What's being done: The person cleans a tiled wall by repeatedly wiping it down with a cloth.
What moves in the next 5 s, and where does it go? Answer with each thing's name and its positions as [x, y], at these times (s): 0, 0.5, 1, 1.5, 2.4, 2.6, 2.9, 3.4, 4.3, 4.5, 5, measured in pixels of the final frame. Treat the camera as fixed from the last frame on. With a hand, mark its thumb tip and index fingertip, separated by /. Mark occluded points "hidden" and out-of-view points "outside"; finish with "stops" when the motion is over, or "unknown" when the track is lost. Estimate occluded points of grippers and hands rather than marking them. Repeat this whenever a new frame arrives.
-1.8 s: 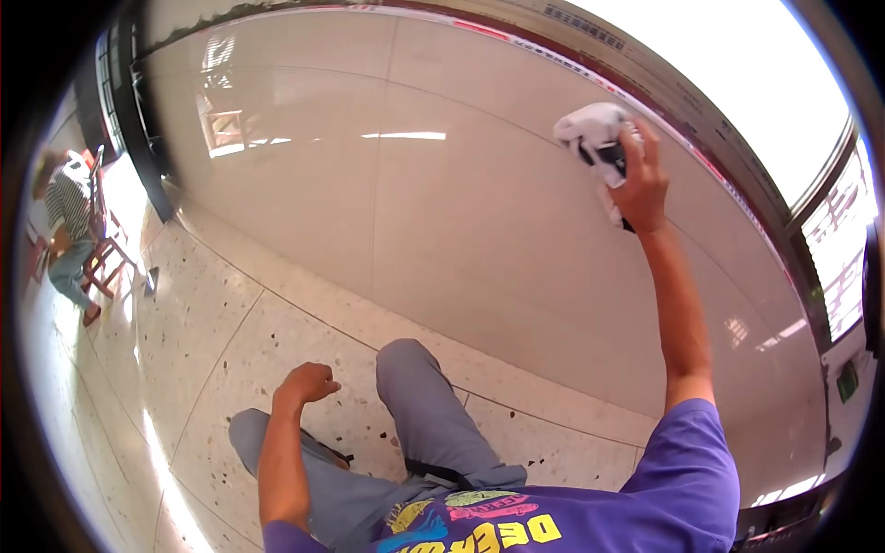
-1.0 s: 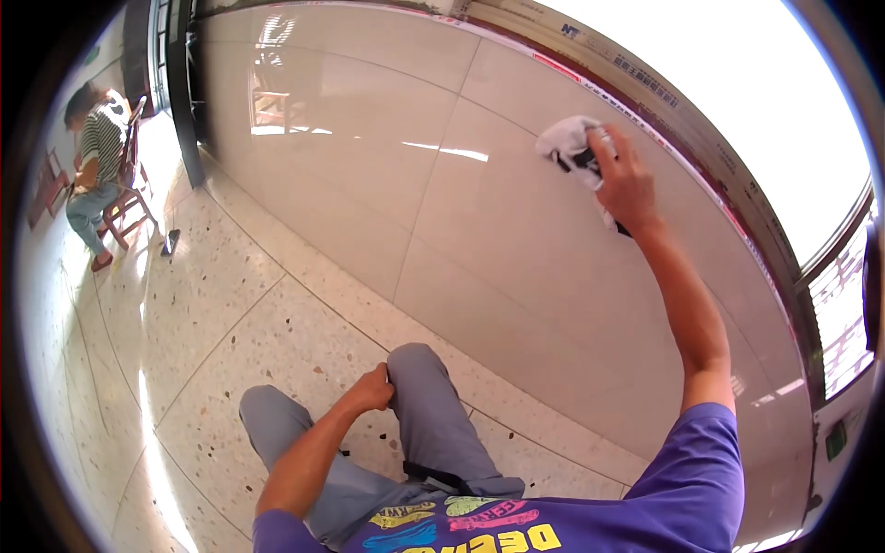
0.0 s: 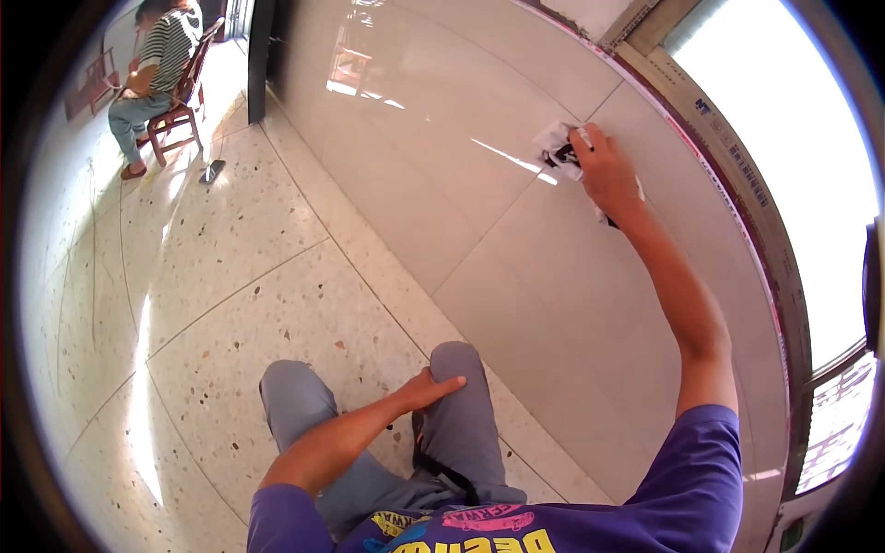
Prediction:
white and black cloth: [561, 149] [546, 178] [662, 185] [715, 272] [665, 359] [730, 337] [671, 336] [651, 284] [704, 409] [678, 434] [608, 395]
left hand: [464, 380]/[444, 375] [468, 383]/[443, 372] [480, 389]/[455, 378] [474, 390]/[446, 380] [479, 393]/[446, 377] [484, 394]/[449, 378] [485, 394]/[451, 379] [485, 394]/[451, 379] [482, 396]/[449, 382] [469, 396]/[440, 370] [484, 372]/[449, 358]
right hand: [590, 156]/[575, 133] [570, 183]/[558, 163] [686, 201]/[681, 172] [715, 285]/[735, 261] [682, 365]/[682, 350] [727, 346]/[751, 334] [686, 346]/[691, 330] [668, 298]/[669, 273] [704, 404]/[719, 416] [690, 434]/[686, 440] [604, 393]/[603, 391]

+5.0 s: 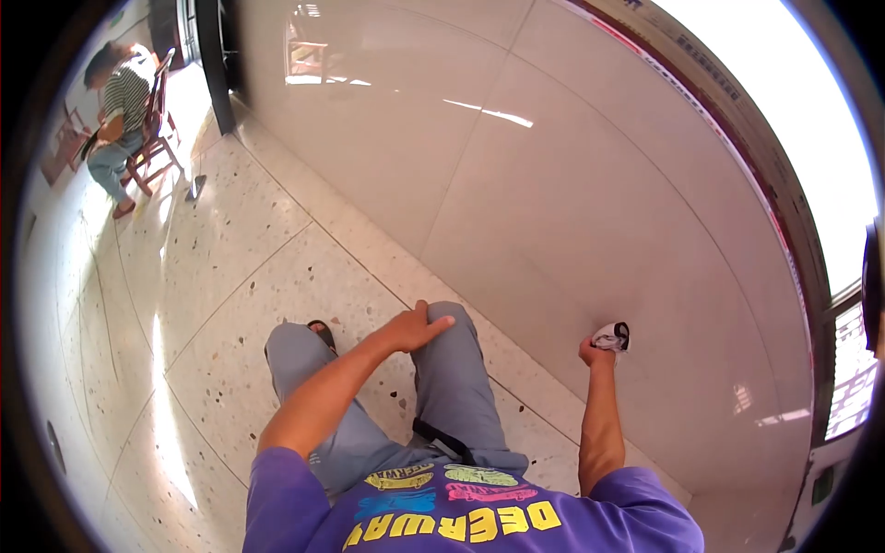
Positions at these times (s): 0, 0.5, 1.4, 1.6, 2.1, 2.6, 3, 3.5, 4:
white and black cloth: [611, 336] [545, 243] [445, 242] [443, 250] [431, 256] [429, 254] [438, 250] [444, 246] [446, 246]
left hand: [453, 321]/[422, 313] [460, 321]/[435, 337] [471, 322]/[441, 335] [479, 338]/[446, 336] [476, 347]/[446, 336] stops
right hand: [606, 334]/[605, 333] [555, 228]/[547, 217] [449, 236]/[446, 218] [436, 241]/[432, 236] [422, 235]/[415, 232] [427, 230]/[418, 230] [434, 234]/[426, 235] [444, 231]/[424, 235] [449, 230]/[423, 236]

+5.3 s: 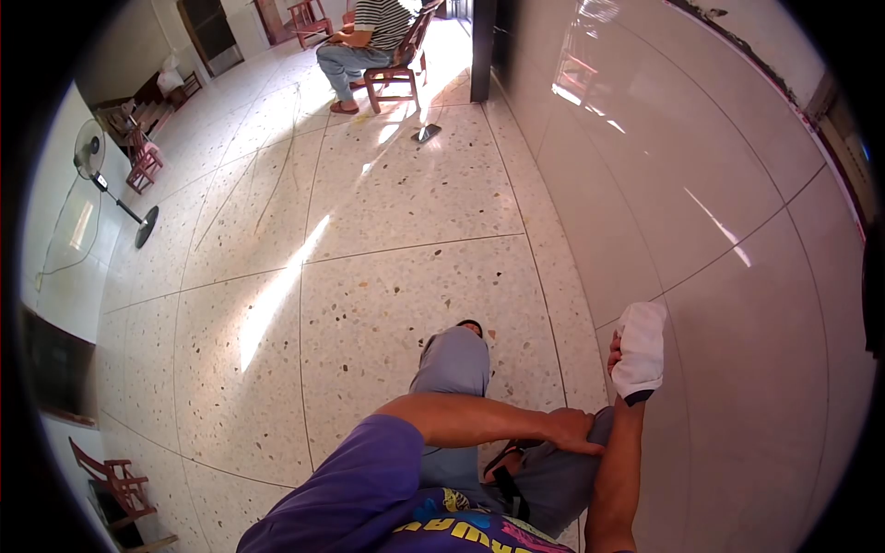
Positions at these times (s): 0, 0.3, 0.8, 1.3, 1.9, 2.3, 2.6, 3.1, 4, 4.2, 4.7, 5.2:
white and black cloth: [639, 348] [640, 348] [640, 349] [641, 349] [656, 351] [661, 350] [653, 347] [674, 433] [821, 465] [845, 374] [749, 215] [664, 354]
left hand: [600, 453]/[579, 424] [600, 453]/[580, 424] [601, 452]/[579, 424] [600, 452]/[580, 424] [632, 389]/[622, 387] [630, 340]/[628, 345] [625, 340]/[621, 338] [638, 401]/[640, 386] [619, 443]/[589, 415] [617, 444]/[586, 414] [618, 440]/[590, 415] [617, 434]/[586, 409]
right hand: [650, 333]/[631, 325] [651, 334]/[633, 325] [652, 336]/[633, 326] [654, 335]/[637, 326] [671, 347]/[660, 332] [675, 353]/[666, 335] [664, 354]/[652, 336] [678, 444]/[678, 421] unknown

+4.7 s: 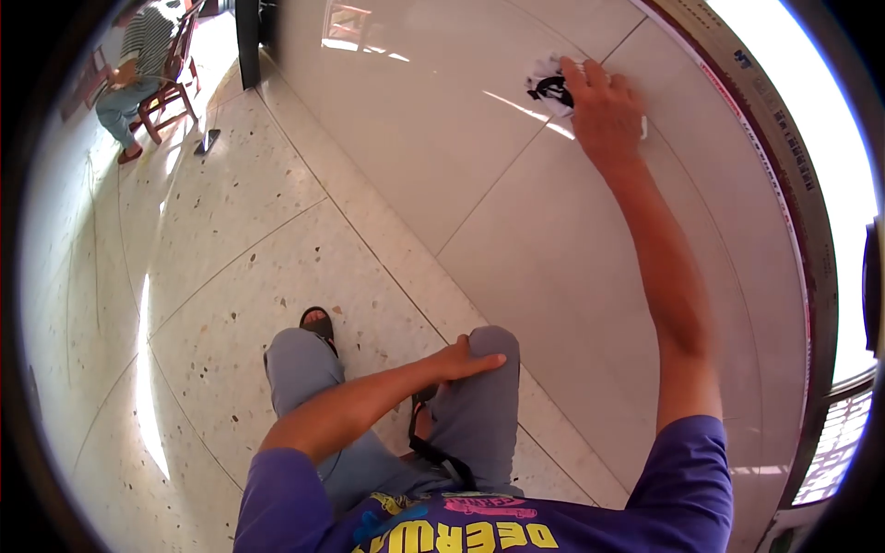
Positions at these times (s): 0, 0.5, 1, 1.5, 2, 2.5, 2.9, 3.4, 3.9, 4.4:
white and black cloth: [552, 86] [510, 254] [616, 382] [737, 439] [629, 419] [657, 433] [588, 379] [609, 383] [512, 271] [464, 240]
left hand: [503, 358]/[464, 345] [498, 353]/[456, 341] [509, 367]/[476, 348] [463, 341]/[456, 310] [372, 326]/[361, 311] [359, 323]/[348, 309] [363, 322]/[352, 307] [402, 329]/[391, 308] [436, 355]/[429, 342] [428, 340]/[423, 329]
right hand: [585, 91]/[571, 65] [502, 252]/[502, 244] [619, 386]/[615, 372] [730, 440]/[745, 444] [639, 419]/[628, 415] [666, 433]/[656, 425] [597, 379]/[593, 371] [618, 383]/[614, 374] [512, 269]/[504, 263] [468, 239]/[460, 234]

